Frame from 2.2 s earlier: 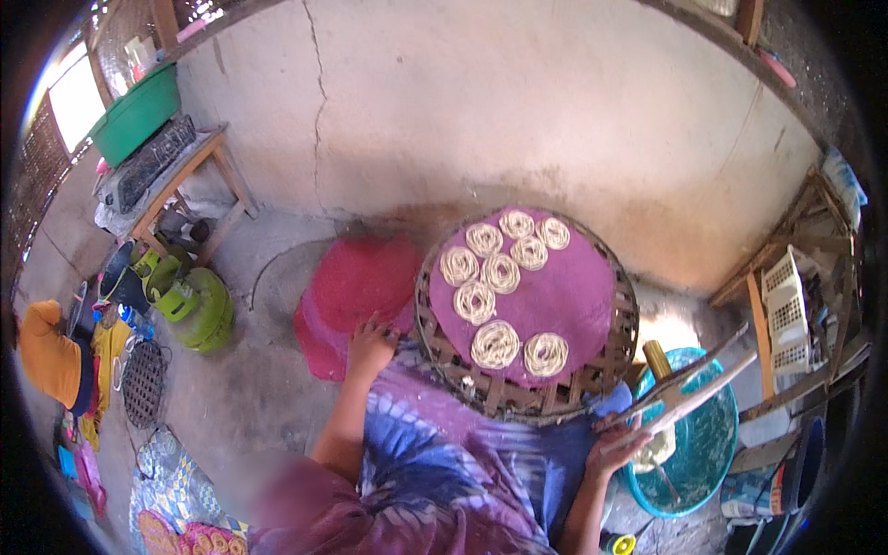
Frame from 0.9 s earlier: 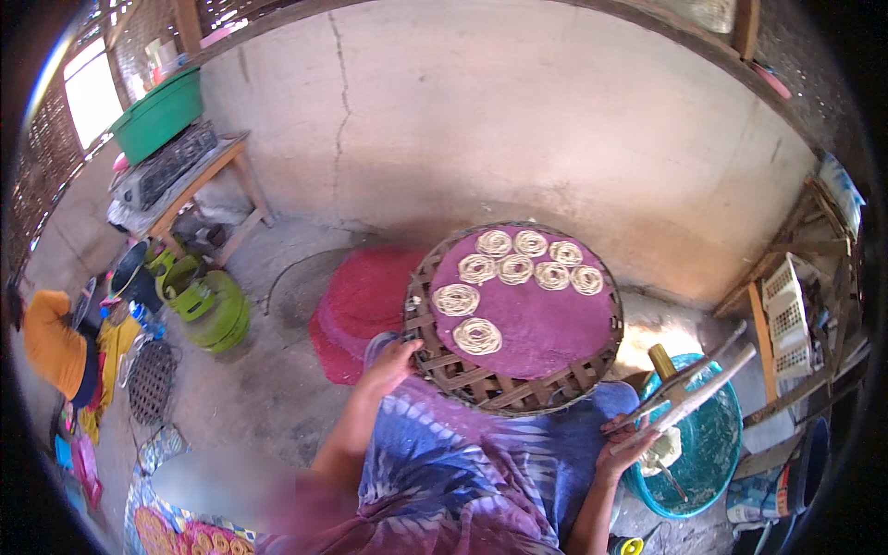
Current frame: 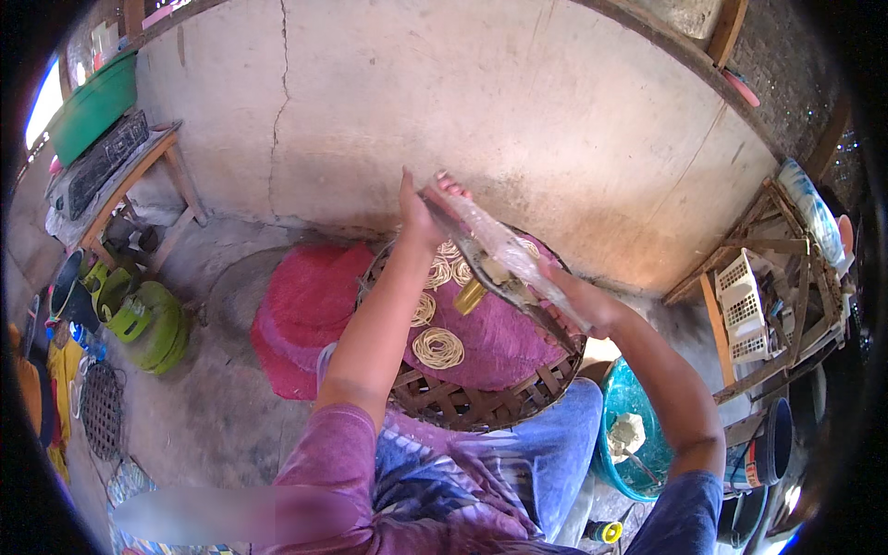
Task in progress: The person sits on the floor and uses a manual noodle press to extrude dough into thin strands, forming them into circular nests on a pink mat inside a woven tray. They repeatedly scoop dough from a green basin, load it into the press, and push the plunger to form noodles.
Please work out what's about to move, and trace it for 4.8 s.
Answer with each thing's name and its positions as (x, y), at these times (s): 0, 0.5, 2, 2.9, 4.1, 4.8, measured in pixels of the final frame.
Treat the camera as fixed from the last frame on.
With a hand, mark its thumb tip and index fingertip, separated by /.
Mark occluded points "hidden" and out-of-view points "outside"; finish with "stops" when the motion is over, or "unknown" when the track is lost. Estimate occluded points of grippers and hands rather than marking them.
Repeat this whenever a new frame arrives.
wooden noodle press body with brass nozzle: (494, 277) (493, 273) (583, 295) (681, 309) (526, 368) (516, 334)
wooden press plunger with handles: (508, 253) (499, 248) (610, 285) (710, 311) (564, 345) (530, 314)
left hand: (405, 167)/(437, 180) (389, 176)/(410, 183) (359, 333)/(356, 308) outside (323, 283)/(412, 222) (419, 208)/(439, 239)
right hand: (550, 263)/(533, 298) (528, 256)/(533, 282) (638, 331)/(592, 345) (681, 356)/(639, 334) (614, 404)/(557, 416) (570, 322)/(571, 375)

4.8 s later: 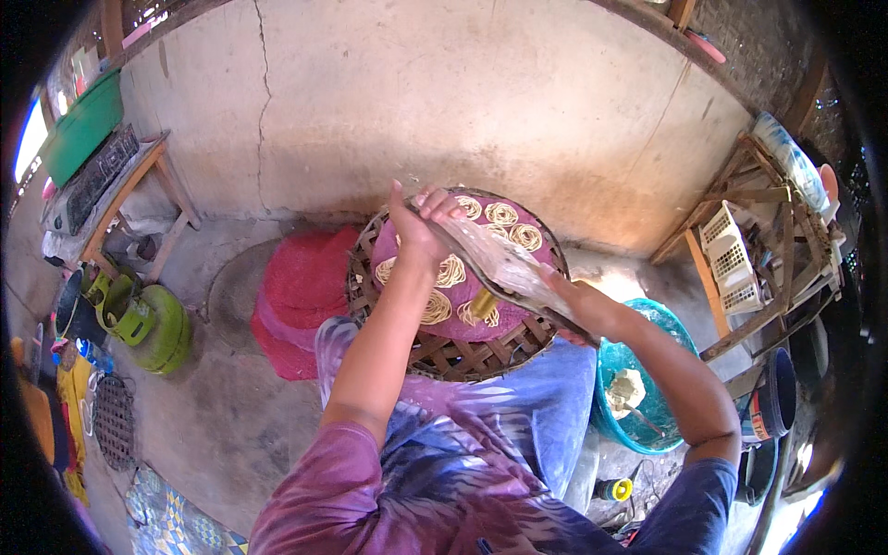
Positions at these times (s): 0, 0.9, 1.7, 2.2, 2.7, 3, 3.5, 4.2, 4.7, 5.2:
wooden noodle press body with brass nozzle: (497, 284) (527, 295) (555, 290) (473, 429) (470, 325) (426, 362) (321, 253) (259, 342) (230, 323) (454, 323)
wooden press plunger with handles: (508, 264) (541, 278) (573, 279) (456, 433) (486, 378) (681, 363) (471, 331) (343, 394) (319, 355) (332, 292)
dough-covered spatula: hidden hidden hidden (651, 416) (651, 416) (651, 416) (651, 416) (633, 391) (651, 395) (575, 349)
scoop of pale dough: hidden hidden hidden hidden hidden hidden hidden (624, 380) (627, 372) (495, 324)
left hand: (398, 179)/(418, 204) (477, 242)/(489, 261) (476, 296)/(488, 265) (503, 444)/(532, 435) (524, 418)/(534, 395) (455, 383)/(456, 360) (337, 269)/(356, 260) (287, 338)/(273, 323) (283, 315)/(261, 288) (457, 308)/(462, 276)
right hand: (545, 267)/(555, 321) (578, 297)/(566, 335) (605, 309)/(581, 334) (525, 405)/(522, 391) (490, 409)/(477, 356) (743, 300)/(740, 285) (584, 377)/(566, 388) (633, 395)/(633, 396) (670, 405)/(663, 405) (607, 360)/(587, 343)

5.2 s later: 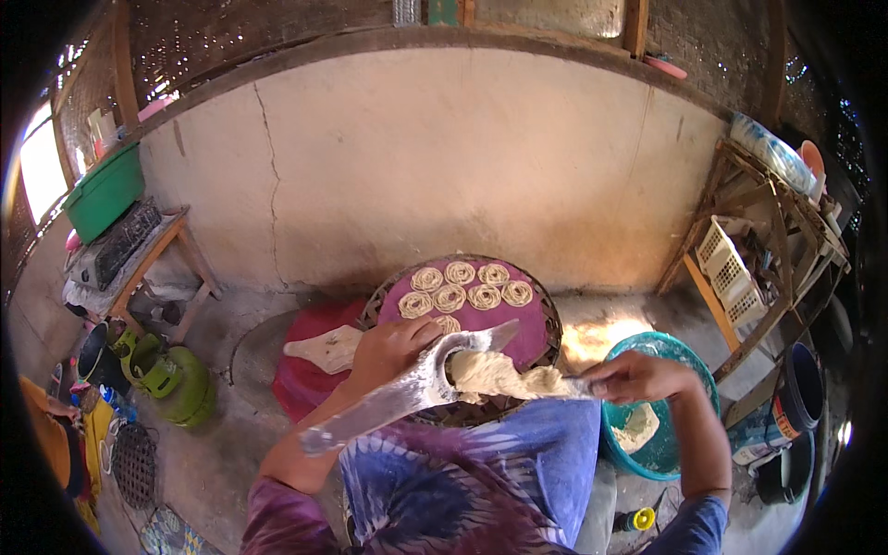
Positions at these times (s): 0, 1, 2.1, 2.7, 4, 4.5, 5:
wooden noodle press body with brass nozzle: (441, 372) (381, 337) (372, 363) (378, 347) (470, 424) (478, 389) (501, 299)
wooden press plunger with handles: (337, 350) hidden (318, 416) (362, 400) (543, 391) (548, 361) (524, 267)
dough-covered spatula: (552, 386) (513, 357) (450, 411) (523, 409) (643, 439) stops
scoop of pale dough: (483, 372) (386, 333) (386, 357) (382, 348) hidden hidden hidden
left hand: (443, 359)/(445, 332) (393, 352)/(381, 326) (387, 372)/(379, 345) (394, 359)/(376, 332) (491, 448)/(505, 417) (493, 416)/(506, 353) (431, 224)/(465, 214)
right hand: (589, 393)/(572, 380) (567, 371)/(538, 341) (490, 435)/(474, 404) (564, 439)/(542, 428) (535, 446)/(554, 360) (594, 402)/(533, 446) (551, 271)/(539, 307)

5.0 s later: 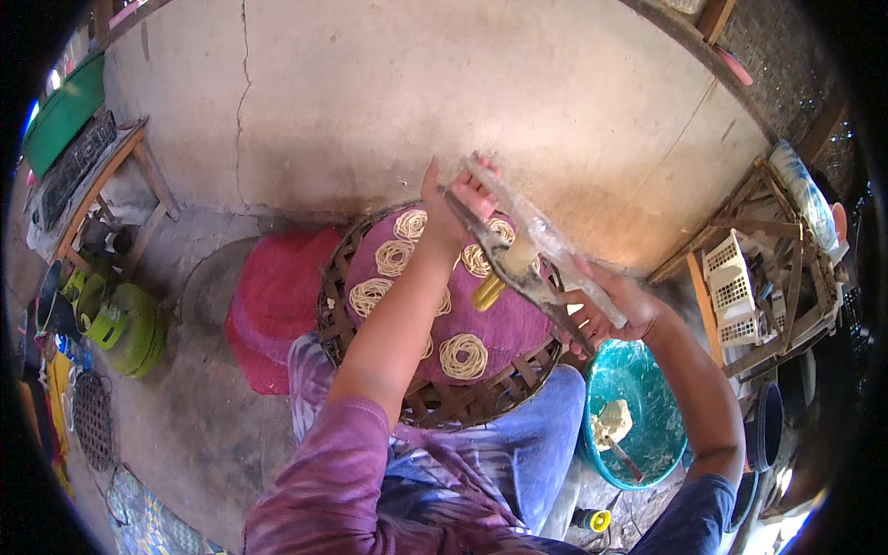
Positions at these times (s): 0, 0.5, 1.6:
wooden noodle press body with brass nozzle: (508, 272) (515, 269) (530, 279)
wooden press plunger with handles: (544, 239) (542, 236) (561, 263)
left hand: (432, 158)/(479, 154) (428, 150)/(460, 152) (490, 248)/(484, 273)
right hand: (581, 257)/(551, 292) (581, 264)/(568, 306) (596, 302)/(568, 335)

